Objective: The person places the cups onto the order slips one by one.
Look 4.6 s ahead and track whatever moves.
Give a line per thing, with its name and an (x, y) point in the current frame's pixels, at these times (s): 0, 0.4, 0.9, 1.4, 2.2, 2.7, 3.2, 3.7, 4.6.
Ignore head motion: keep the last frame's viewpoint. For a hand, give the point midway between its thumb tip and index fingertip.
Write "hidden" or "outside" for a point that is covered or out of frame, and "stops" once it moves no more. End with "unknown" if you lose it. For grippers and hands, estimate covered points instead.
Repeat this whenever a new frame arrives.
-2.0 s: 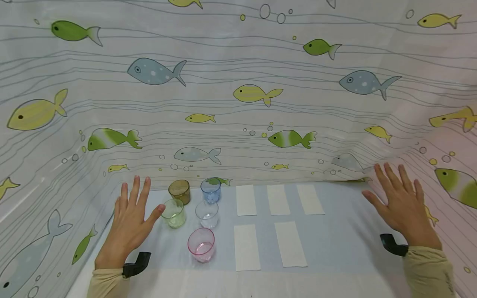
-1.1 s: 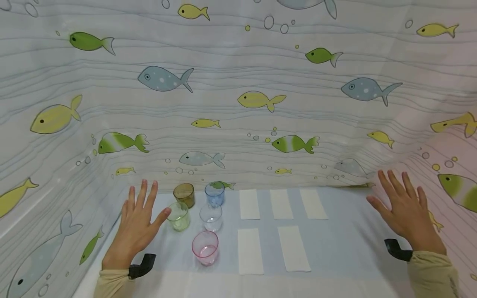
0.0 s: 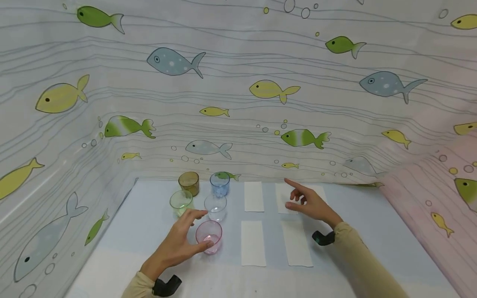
pink glass cup: (209, 237) (209, 237) (210, 236) (209, 236) (210, 236) (211, 236) (212, 228) (217, 195) (240, 181)
left hand: (206, 229) (209, 234) (210, 237) (210, 237) (209, 238) (210, 237) (213, 228) (216, 195) (241, 179)
right hand: (281, 193) (262, 191) (258, 192) (256, 195) stops

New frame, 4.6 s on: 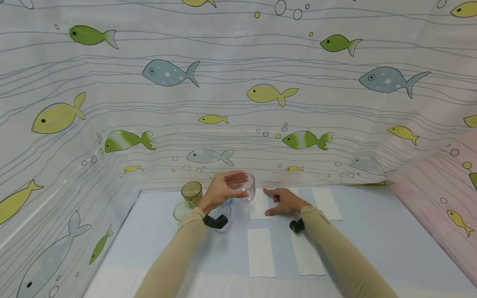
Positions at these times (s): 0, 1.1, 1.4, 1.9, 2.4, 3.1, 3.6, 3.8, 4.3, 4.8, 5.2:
pink glass cup: (243, 187) (258, 192) stops
left hand: (243, 185) (256, 191) (257, 193) (257, 193) (258, 192) (257, 190) (252, 180) (247, 186) (234, 203) (224, 208) (220, 210)

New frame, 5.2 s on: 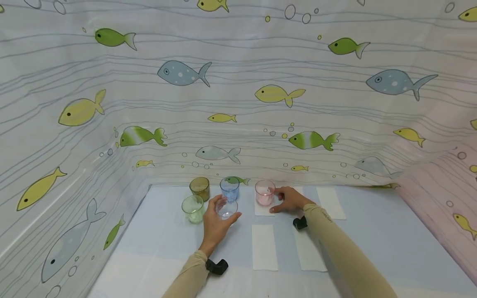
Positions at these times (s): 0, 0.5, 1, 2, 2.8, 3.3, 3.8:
right hand: (266, 202) (266, 203) (266, 204) (299, 199) stops

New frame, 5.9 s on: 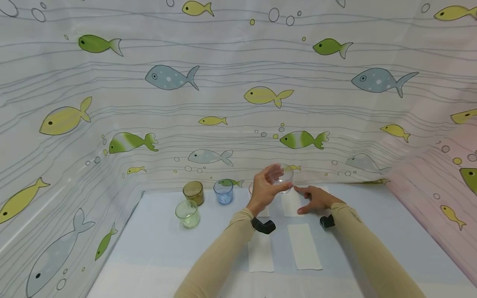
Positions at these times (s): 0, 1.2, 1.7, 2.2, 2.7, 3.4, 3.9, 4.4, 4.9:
clear glass cup: (282, 178) (295, 189) (294, 192) stops
left hand: (283, 175) (295, 183) (293, 187) (293, 189) (292, 191) (291, 183) (291, 172) (271, 187) (226, 191)

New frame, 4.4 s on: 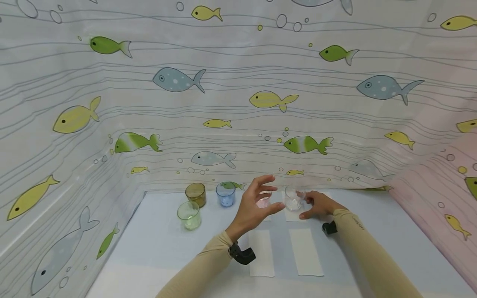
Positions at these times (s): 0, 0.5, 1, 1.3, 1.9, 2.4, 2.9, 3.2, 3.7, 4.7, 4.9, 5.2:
left hand: (274, 190) (229, 193) (197, 197) (191, 203) (187, 209) (187, 213) (187, 214) stops
right hand: (298, 209) (298, 210) (298, 210) (298, 211) (299, 210) (299, 210) (297, 209) (298, 208) (319, 205) (327, 209) stops

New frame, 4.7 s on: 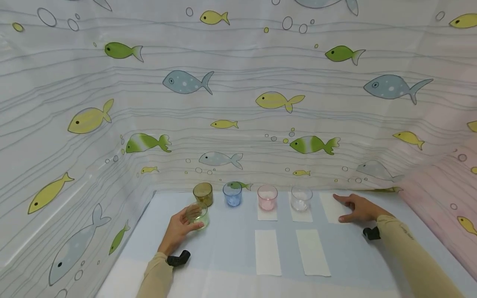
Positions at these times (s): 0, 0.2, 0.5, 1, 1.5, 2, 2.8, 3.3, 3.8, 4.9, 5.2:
green glass cup: (198, 219) (198, 218) (197, 218) (199, 214) (214, 204) (239, 190) (281, 183) (310, 183) (330, 188) (340, 198) (337, 203)
left hand: (195, 216) (195, 215) (194, 216) (197, 211) (213, 204) (237, 191) (281, 185) (309, 186) (329, 190) (339, 197) (336, 200)

